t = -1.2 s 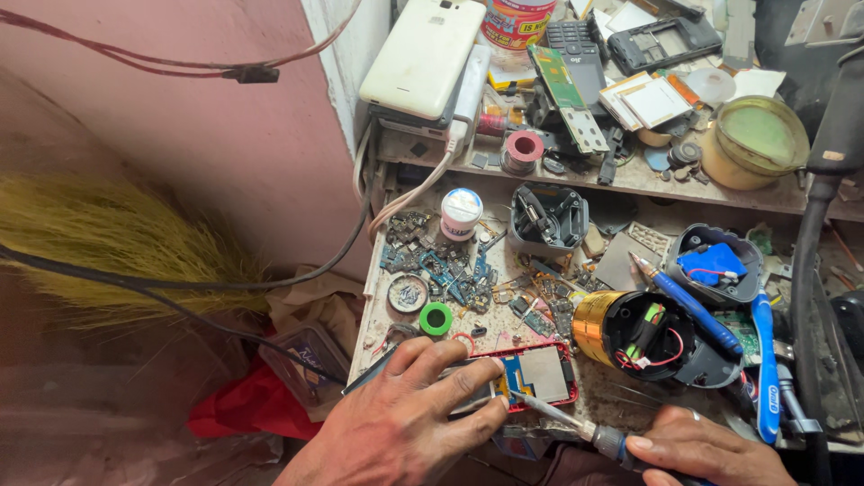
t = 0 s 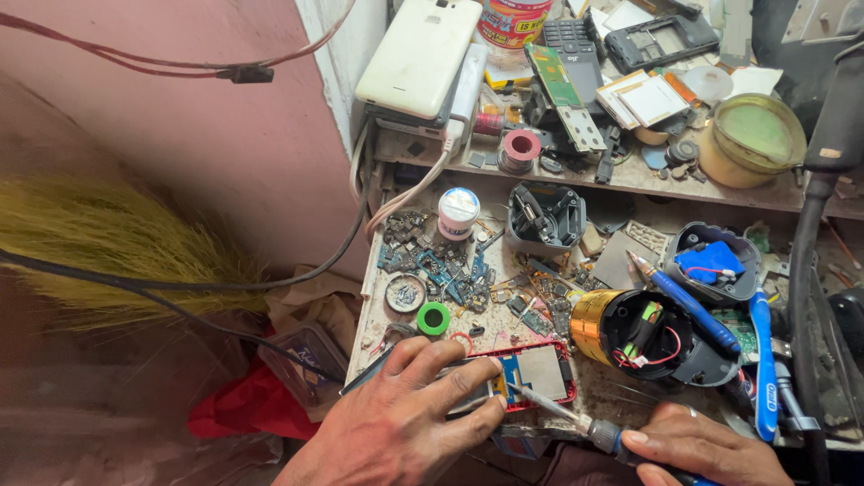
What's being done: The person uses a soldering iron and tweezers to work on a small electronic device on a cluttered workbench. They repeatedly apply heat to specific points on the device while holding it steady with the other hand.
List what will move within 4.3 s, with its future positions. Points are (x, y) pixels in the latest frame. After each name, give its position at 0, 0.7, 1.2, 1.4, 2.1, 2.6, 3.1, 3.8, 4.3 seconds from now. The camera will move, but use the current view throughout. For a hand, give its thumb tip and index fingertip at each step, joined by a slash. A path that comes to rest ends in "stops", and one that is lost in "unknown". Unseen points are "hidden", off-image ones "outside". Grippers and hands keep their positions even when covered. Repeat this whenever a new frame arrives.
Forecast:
blue-handled soldering iron: (605, 435) (603, 433) (604, 432) (601, 430) (598, 426) (595, 424) (594, 423) (617, 417) (797, 485)
metal tweezers: (366, 373) (365, 373) (366, 372) (366, 372) (365, 371) (366, 372) (366, 371) (360, 377) (386, 416)
left hand: (461, 443)/(496, 404) (461, 444)/(496, 403) (461, 445)/(496, 403) (463, 440)/(494, 401) (463, 437)/(491, 398) (462, 438)/(491, 399) (461, 438)/(492, 399) (465, 435)/(496, 398) (415, 399)/(419, 376)
right hand: (640, 470)/(635, 434) (638, 466)/(633, 431) (638, 463)/(633, 429) (638, 464)/(631, 429) (635, 460)/(628, 426) (633, 461)/(625, 424) (631, 458)/(623, 424) (656, 447)/(646, 411) outside

